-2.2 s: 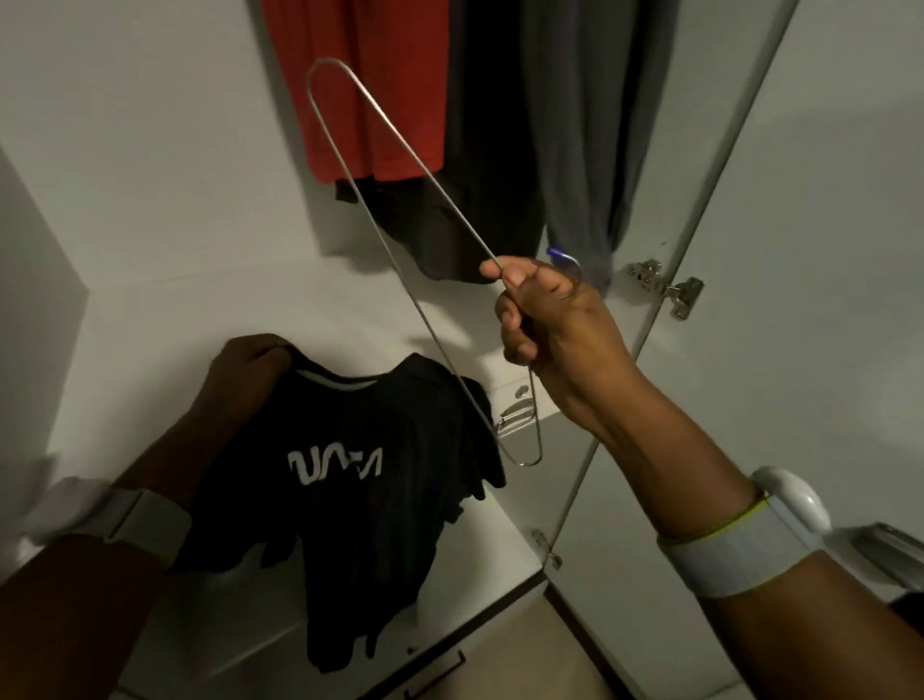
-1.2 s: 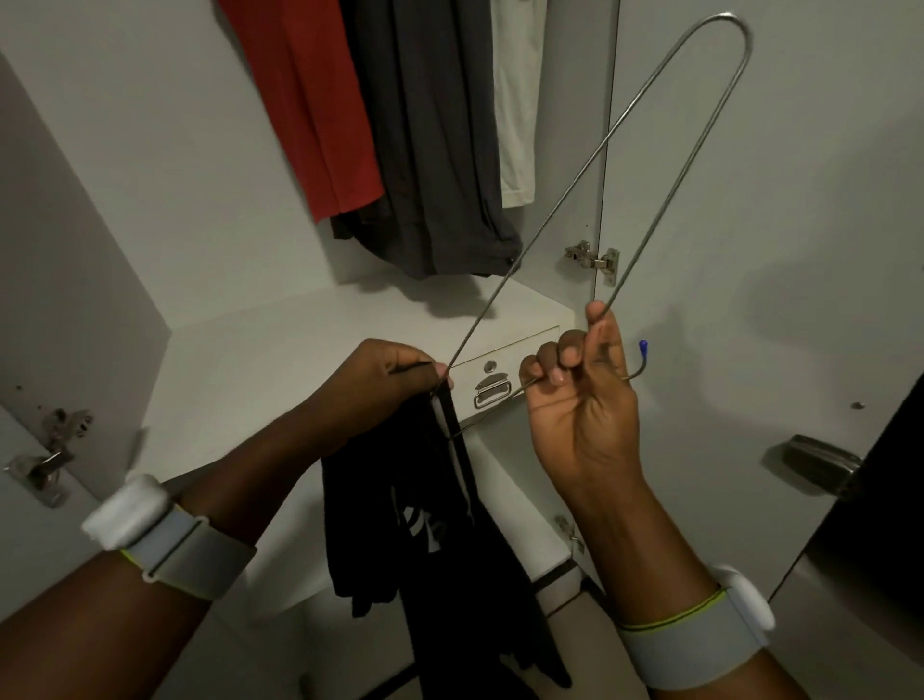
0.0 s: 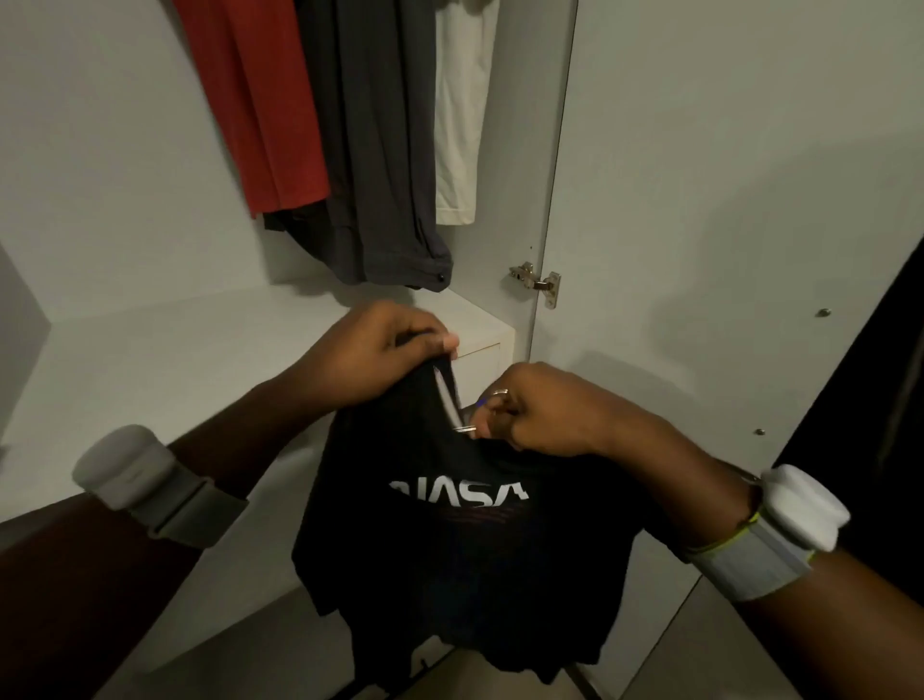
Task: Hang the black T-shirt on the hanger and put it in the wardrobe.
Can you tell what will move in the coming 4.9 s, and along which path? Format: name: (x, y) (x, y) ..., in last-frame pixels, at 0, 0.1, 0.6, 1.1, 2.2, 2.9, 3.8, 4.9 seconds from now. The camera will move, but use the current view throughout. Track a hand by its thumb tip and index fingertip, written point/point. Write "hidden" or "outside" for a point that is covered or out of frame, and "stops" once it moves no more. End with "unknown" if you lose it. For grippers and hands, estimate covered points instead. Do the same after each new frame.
black NASA T-shirt: (465, 556) (481, 546) (485, 559) (433, 551) (468, 513) (451, 355) (433, 341) outside
wire hanger with blue tip: (471, 427) (492, 412) (478, 371) (470, 358) (492, 275) (446, 22) (456, 7) outside
left hand: (452, 337)/(455, 355) (455, 314)/(461, 331) (447, 390)/(435, 401) (451, 351)/(449, 367) (457, 302)/(464, 285) outside/(362, 21) outside outside
right hand: (483, 422)/(481, 437) (496, 431)/(488, 446) (501, 360)/(491, 366) (537, 382)/(530, 365) (575, 304)/(573, 324) (526, 41)/(531, 70) outside outside

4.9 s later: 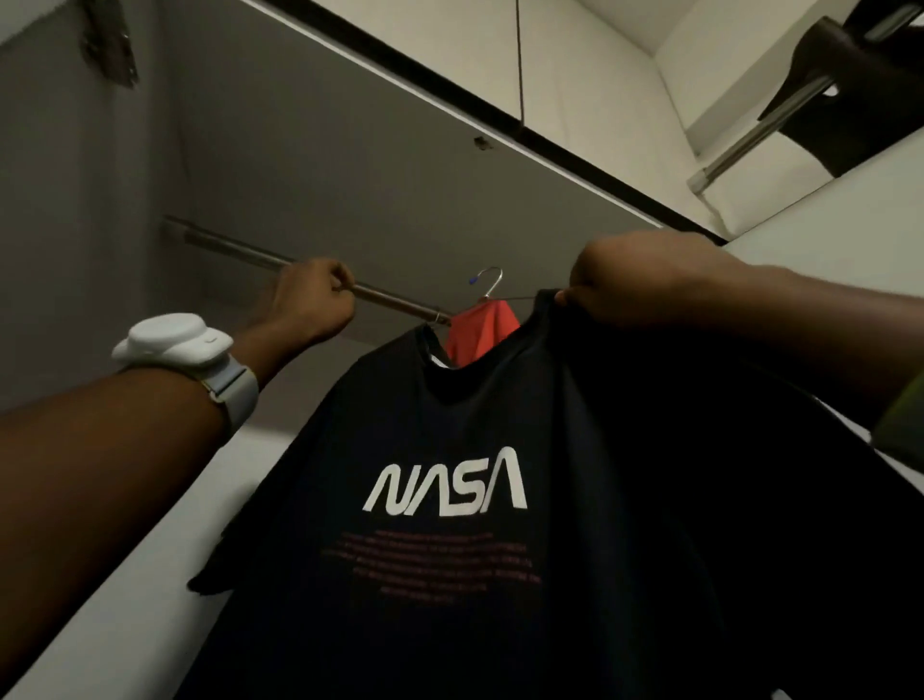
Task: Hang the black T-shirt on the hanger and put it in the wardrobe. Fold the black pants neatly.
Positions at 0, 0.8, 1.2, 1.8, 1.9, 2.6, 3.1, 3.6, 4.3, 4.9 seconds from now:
black NASA T-shirt: (448, 606) (369, 513) (353, 542) (353, 542) (353, 542) hidden hidden hidden hidden hidden
wire hanger with blue tip: (485, 305) (368, 311) (364, 315) hidden hidden hidden hidden hidden hidden hidden
left hand: (345, 295)/(353, 289) (315, 323)/(334, 275) (345, 308)/(336, 281) outside unknown
right hand: (550, 300)/(588, 307) (412, 288)/(419, 285) (372, 270)/(398, 266) outside unknown

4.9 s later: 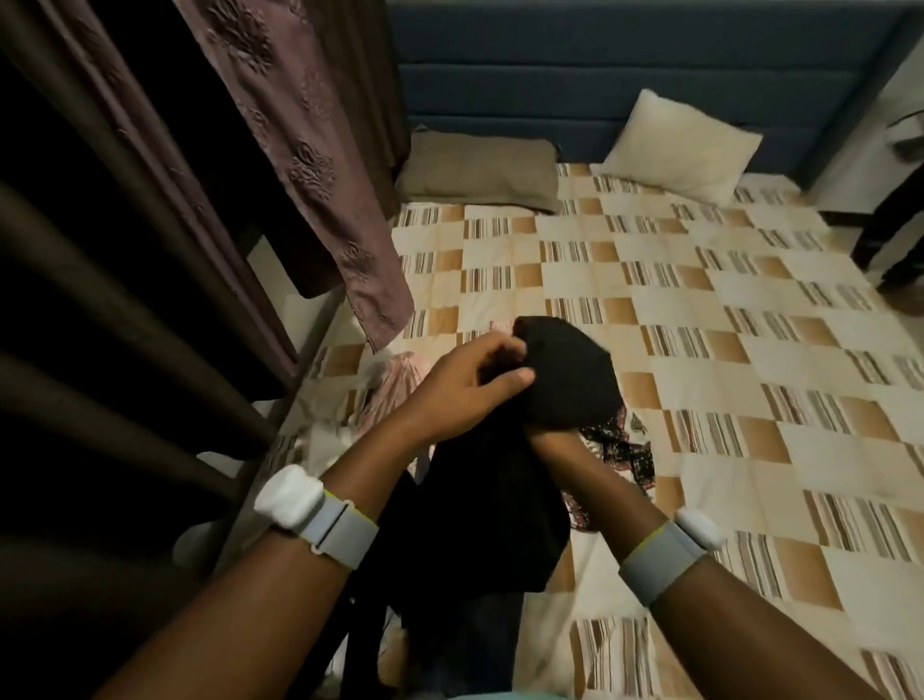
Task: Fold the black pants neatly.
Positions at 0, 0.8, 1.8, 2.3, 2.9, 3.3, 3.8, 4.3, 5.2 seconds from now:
black pants: (498, 476) (519, 451) (526, 523) (542, 539) (628, 553) (564, 512) (609, 534) (685, 500) (822, 519)
left hand: (532, 369)/(530, 353) (480, 402)/(491, 392) (541, 517)/(504, 462) (563, 473)/(555, 459) (607, 486)/(617, 462) (483, 426)/(520, 391) (537, 468)/(530, 472) (662, 330)/(630, 314) (802, 316)/(774, 340)
right hand: (512, 422)/(511, 411) (555, 379)/(557, 400) (529, 369)/(514, 401) (562, 475)/(552, 461) (664, 452)/(638, 399) (694, 450)/(679, 368) (750, 446)/(728, 456) (872, 390)/(839, 368) outside

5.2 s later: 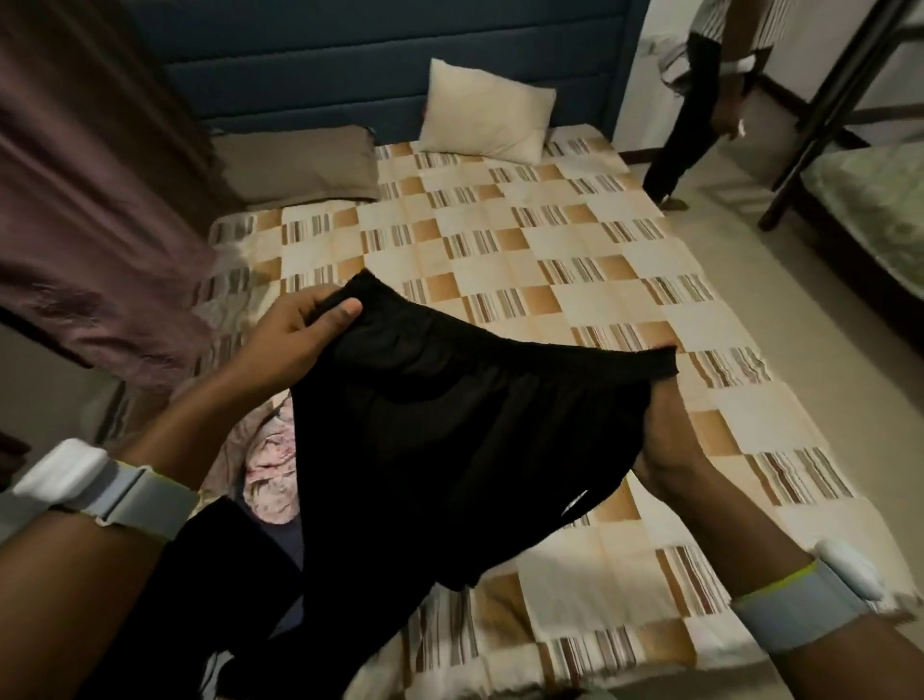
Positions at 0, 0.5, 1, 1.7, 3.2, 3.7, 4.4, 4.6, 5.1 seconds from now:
black pants: (426, 491) (907, 366) (767, 449) (538, 543) (571, 493) (568, 500) (620, 468) (586, 474) (632, 462)
left hand: (359, 298)/(362, 324) (901, 170)/(897, 185) (656, 337)/(660, 336) (397, 458)/(411, 498) (594, 425)/(583, 429) (587, 434)/(580, 435) (681, 497)/(670, 456) (684, 508)/(669, 455) (723, 484)/(721, 462)

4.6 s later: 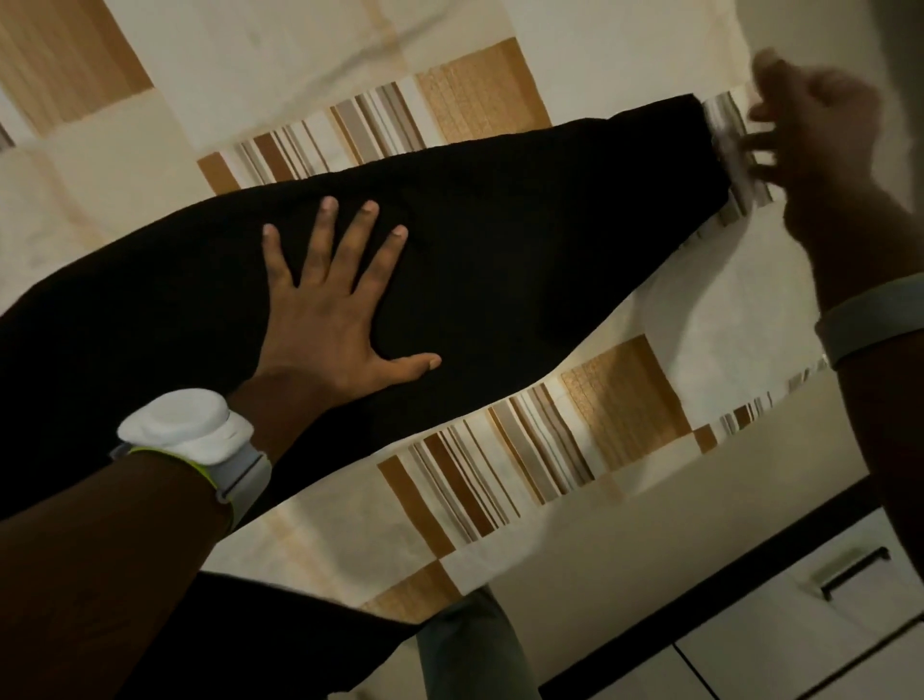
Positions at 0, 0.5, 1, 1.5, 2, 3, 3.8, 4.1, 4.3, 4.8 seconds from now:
black pants: (202, 339) (239, 314) (296, 273) (190, 315) (196, 445) (158, 479) (247, 486) (258, 422) (273, 410) (317, 407)
left hand: (433, 353)/(391, 226) (503, 285)/(503, 216) (556, 303)/(547, 180) (525, 294)/(530, 198) outside outside/(74, 668) (332, 547)/(319, 562) (284, 461)/(283, 487) (286, 459)/(284, 496) (469, 473)/(478, 403)
right hand: (760, 60)/(752, 110) (664, 247)/(658, 246) (825, 224)/(839, 234) (541, 214)/(548, 148) (296, 299)/(307, 224) (205, 608)/(214, 539) outside/(412, 645) (640, 556)/(631, 548) (699, 399)/(690, 366) (647, 428)/(728, 354)

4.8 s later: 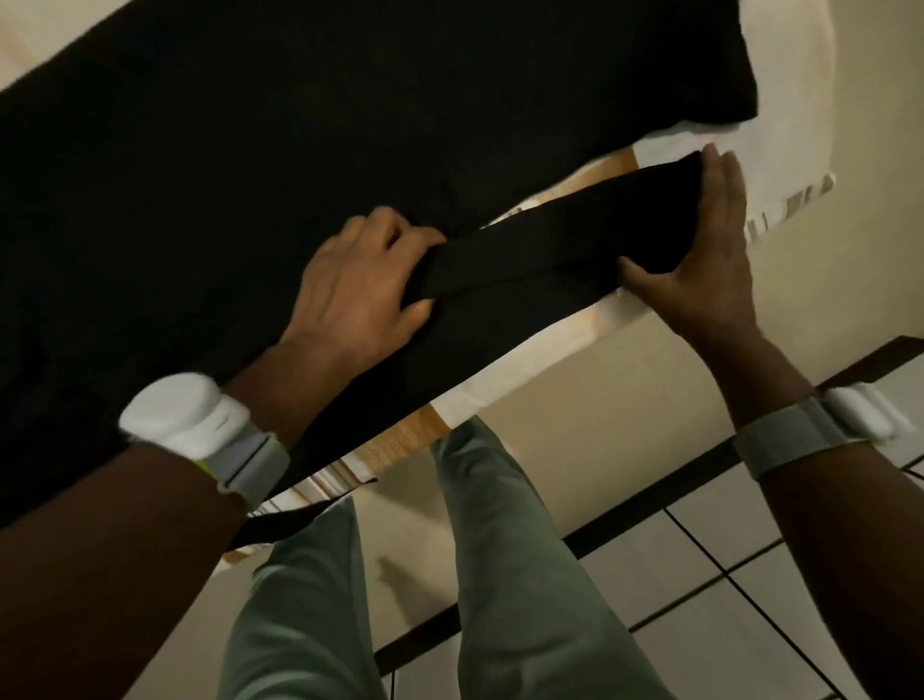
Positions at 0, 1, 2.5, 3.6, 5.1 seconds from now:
black pants: (274, 253) (259, 164) (197, 288) outside (82, 353)
left hand: (433, 305)/(437, 233) (604, 193)/(614, 167) outside outside (80, 625)/(35, 585)
right hand: (617, 251)/(703, 159) (644, 187)/(662, 199) (187, 510)/(152, 488) (25, 666)/(33, 649) (139, 549)/(149, 518)

